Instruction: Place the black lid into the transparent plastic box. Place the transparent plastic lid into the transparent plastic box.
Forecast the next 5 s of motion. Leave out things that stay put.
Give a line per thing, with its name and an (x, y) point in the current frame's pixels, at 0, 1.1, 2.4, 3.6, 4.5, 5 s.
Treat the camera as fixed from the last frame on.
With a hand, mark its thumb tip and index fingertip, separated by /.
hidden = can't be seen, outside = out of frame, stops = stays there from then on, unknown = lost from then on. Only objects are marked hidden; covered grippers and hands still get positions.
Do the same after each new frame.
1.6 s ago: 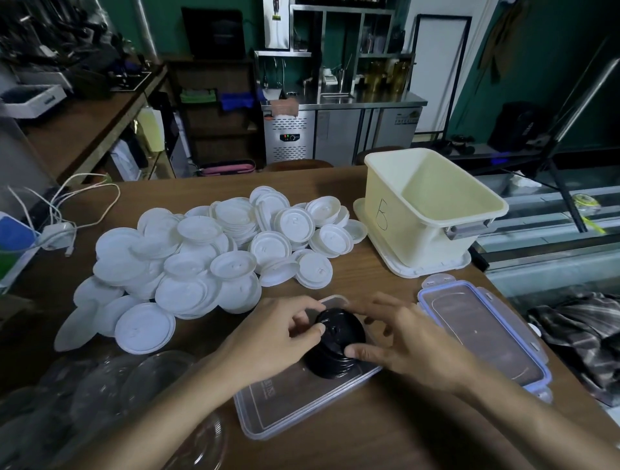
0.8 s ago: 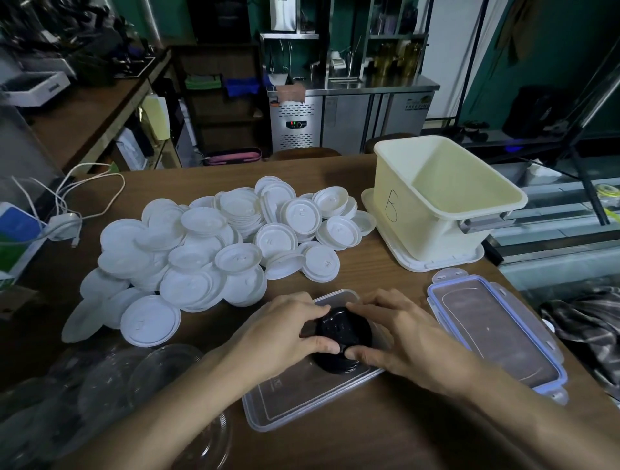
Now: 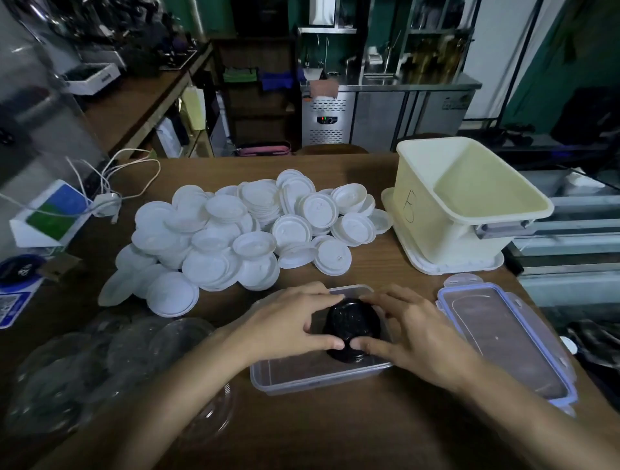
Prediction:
stack of black lids: (352, 329) (336, 328) stops
transparent plastic lid: hidden (168, 414) (249, 322) (295, 343) (290, 339) (290, 339)
transparent plastic lid: hidden (114, 366) (141, 322) (246, 320) (291, 338) (264, 341)
left hand: (344, 343)/(348, 291) (136, 363)/(149, 332) (150, 354)/(173, 280) (261, 350)/(268, 280) (306, 358)/(292, 329) (169, 339)/(172, 327)
right hand: (354, 343)/(356, 296) (159, 373)/(168, 327) (205, 366)/(226, 288) (277, 349)/(296, 308) (333, 322)/(325, 297) (215, 350)/(205, 314)

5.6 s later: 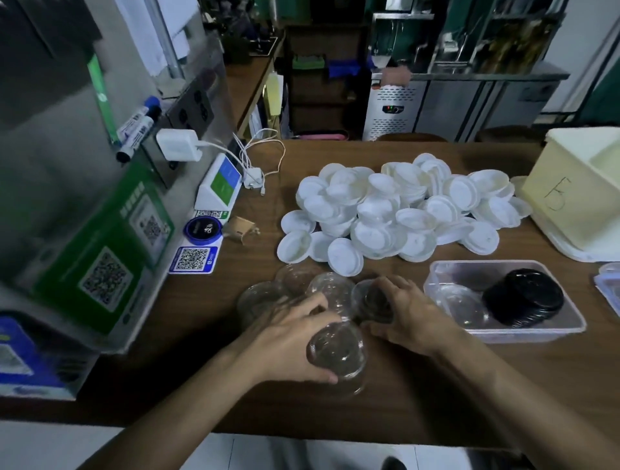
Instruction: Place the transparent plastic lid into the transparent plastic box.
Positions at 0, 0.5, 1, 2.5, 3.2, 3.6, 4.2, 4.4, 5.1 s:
transparent plastic lid: (336, 351) (338, 339) (334, 319) (463, 279) (479, 305) (469, 305) (469, 305) (469, 305) hidden
transparent plastic lid: (373, 300) (381, 296) (383, 275) (475, 307) (467, 308) (467, 308) (467, 308) (467, 308) hidden
transparent plastic lid: (330, 294) (330, 294) hidden hidden hidden hidden (346, 295) (346, 296) (366, 273)
transparent plastic lid: hidden hidden hidden hidden hidden hidden (392, 297) (390, 297) (415, 275)
left hand: (340, 377)/(348, 316) (352, 366)/(352, 302) (345, 350)/(350, 287) (487, 302)/(475, 256) (493, 326)/(484, 285) (463, 291)/(458, 278) (359, 319)/(351, 270) (358, 327)/(351, 268) (370, 297)/(369, 243)
right hand: (364, 326)/(366, 283) (367, 327)/(384, 285) (368, 304)/(377, 264) (505, 313)/(507, 280) (563, 291)/(542, 262) (511, 290)/(498, 262) (386, 318)/(389, 270) (379, 319)/(390, 279) (402, 301)/(404, 249)

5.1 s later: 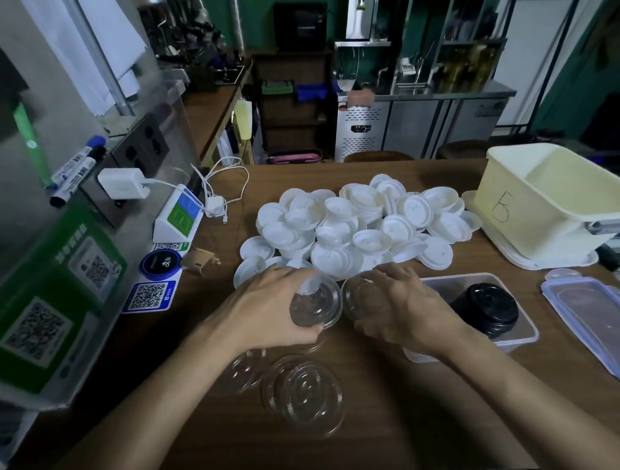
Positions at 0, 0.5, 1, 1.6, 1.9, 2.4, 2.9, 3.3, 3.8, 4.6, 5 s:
transparent plastic lid: (316, 301) (397, 288) (420, 285) (448, 314) (440, 317) (430, 319) (418, 322) (418, 322) (418, 322) hidden hidden
transparent plastic lid: (368, 298) (437, 314) (442, 320) (444, 318) (444, 318) hidden hidden hidden hidden hidden hidden
transparent plastic lid: (310, 395) (310, 395) (310, 395) (310, 395) (310, 395) (310, 395) (308, 392) (312, 384) (349, 351) (427, 314) (433, 317)
transparent plastic lid: (293, 386) (293, 386) (293, 386) (293, 386) (293, 386) (293, 386) (278, 380) (285, 387) (313, 378) (379, 298) (400, 293)
left hand: (321, 325)/(319, 270) (406, 314)/(401, 252) (428, 311)/(425, 254) (452, 335)/(439, 299) (447, 327)/(430, 305) (349, 325)/(342, 311) (278, 409)/(285, 354) (290, 424)/(284, 368) (311, 409)/(299, 362) (394, 325)/(375, 284) (414, 319)/(395, 280)
right hand: (354, 327)/(356, 273) (432, 336)/(431, 299) (440, 333)/(433, 288) (487, 320)/(483, 278) (483, 320)/(477, 278) (383, 337)/(370, 288) (299, 440)/(298, 354) (301, 428)/(302, 349) (339, 396)/(337, 328) (433, 335)/(431, 292) (438, 329)/(436, 291)

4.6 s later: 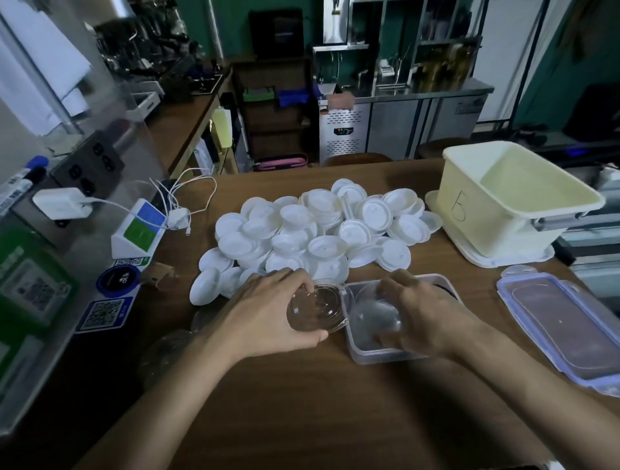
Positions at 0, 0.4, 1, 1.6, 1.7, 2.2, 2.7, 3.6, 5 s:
transparent plastic lid: (318, 307) (342, 300) (382, 319) (379, 324) (380, 324) (369, 321) (369, 321) (369, 321) hidden
transparent plastic lid: (258, 328) (258, 328) (258, 328) (258, 328) (258, 328) (261, 326) (264, 324) (295, 307) (377, 317)
transparent plastic lid: (216, 321) (216, 321) (216, 321) (216, 321) (216, 321) (216, 321) (216, 325) (245, 319) (347, 288)
left hand: (328, 334)/(312, 293) (350, 327)/(334, 288) (383, 340)/(369, 304) (384, 339)/(379, 313) (386, 341)/(379, 314) (330, 324)/(330, 305) (216, 341)/(210, 324) (243, 341)/(223, 314) (361, 308)/(344, 278)
right hand: (374, 341)/(376, 297) (378, 335)/(382, 296) (427, 309)/(426, 283) (414, 309)/(412, 289) (410, 310)/(410, 290) (351, 320)/(343, 292) (252, 352)/(253, 307) (271, 338)/(288, 294) (370, 331)/(378, 295)

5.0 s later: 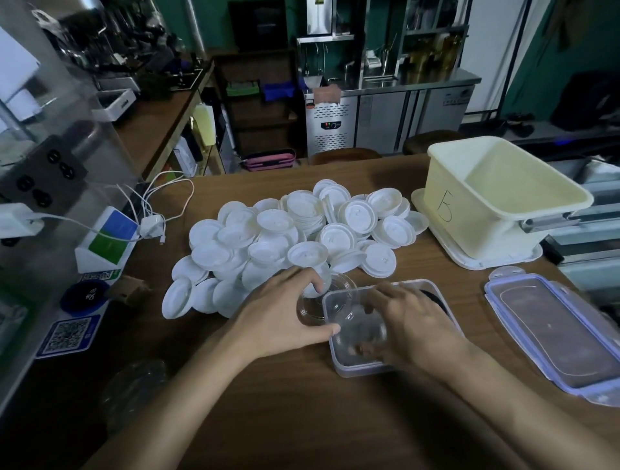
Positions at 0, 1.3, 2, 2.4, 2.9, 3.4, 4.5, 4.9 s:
transparent plastic lid: (327, 301) (363, 332) (367, 328) (367, 328) (367, 328) (367, 328) hidden hidden
transparent plastic lid: hidden hidden hidden (165, 412) (190, 391) (279, 331) (364, 332) (366, 334)
transparent plastic lid: hidden hidden hidden (122, 399) (138, 401) (196, 348) (360, 319) (366, 330)
left hand: (340, 326)/(322, 292) (374, 354)/(364, 318) (236, 360)/(235, 327) (122, 413)/(134, 374) (142, 422)/(147, 372) (206, 374)/(205, 323) (366, 342)/(356, 303) (377, 352)/(361, 321)
right hand: (351, 348)/(360, 307) (396, 333)/(396, 295) (243, 368)/(242, 323) (134, 460)/(144, 386) (160, 442)/(166, 357) (250, 376)/(271, 322) (384, 332)/(389, 279) (396, 324)/(402, 290)

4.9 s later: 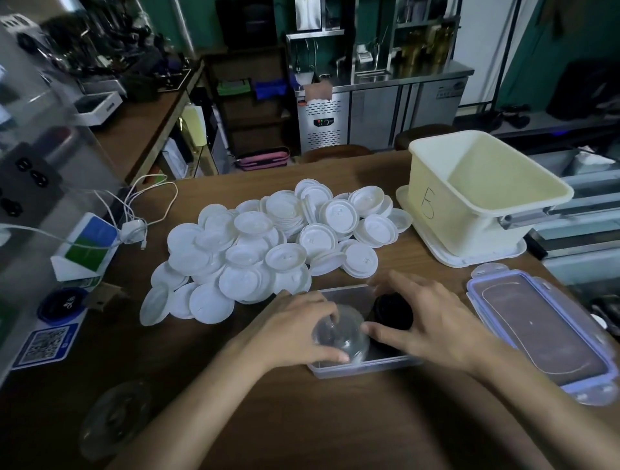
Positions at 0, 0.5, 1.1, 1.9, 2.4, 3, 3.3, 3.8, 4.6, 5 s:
stack of black lids: (392, 315) (392, 315) (392, 315) (392, 315) (394, 320) (383, 325) (383, 325) (383, 327) (352, 330) (284, 356)
transparent plastic box: (365, 330) (365, 330) (365, 330) (365, 330) (367, 328) (351, 333) (351, 334) (351, 335) (334, 341) (267, 372)
transparent plastic lid: (340, 333) (317, 337) (317, 337) hidden hidden hidden hidden hidden hidden hidden
transparent plastic lid: (115, 420) (115, 420) (114, 422) (331, 318) (346, 330) (335, 340) (336, 342) (333, 340) (317, 347) (246, 390)
left hand: (351, 356)/(337, 324) (265, 350)/(266, 320) (111, 464)/(117, 389) (335, 347)/(333, 292) (350, 355)/(340, 318) (354, 355)/(350, 314) (349, 353)/(348, 315) (348, 346)/(343, 316) (335, 341)/(311, 292) (287, 411)/(228, 335)
right hand: (363, 328)/(373, 293) (274, 354)/(275, 308) (122, 426)/(123, 374) (366, 323)/(377, 300) (387, 344)/(382, 272) (374, 367)/(373, 276) (367, 364)/(369, 278) (363, 368)/(368, 275) (350, 319)/(338, 278) (269, 351)/(251, 309)

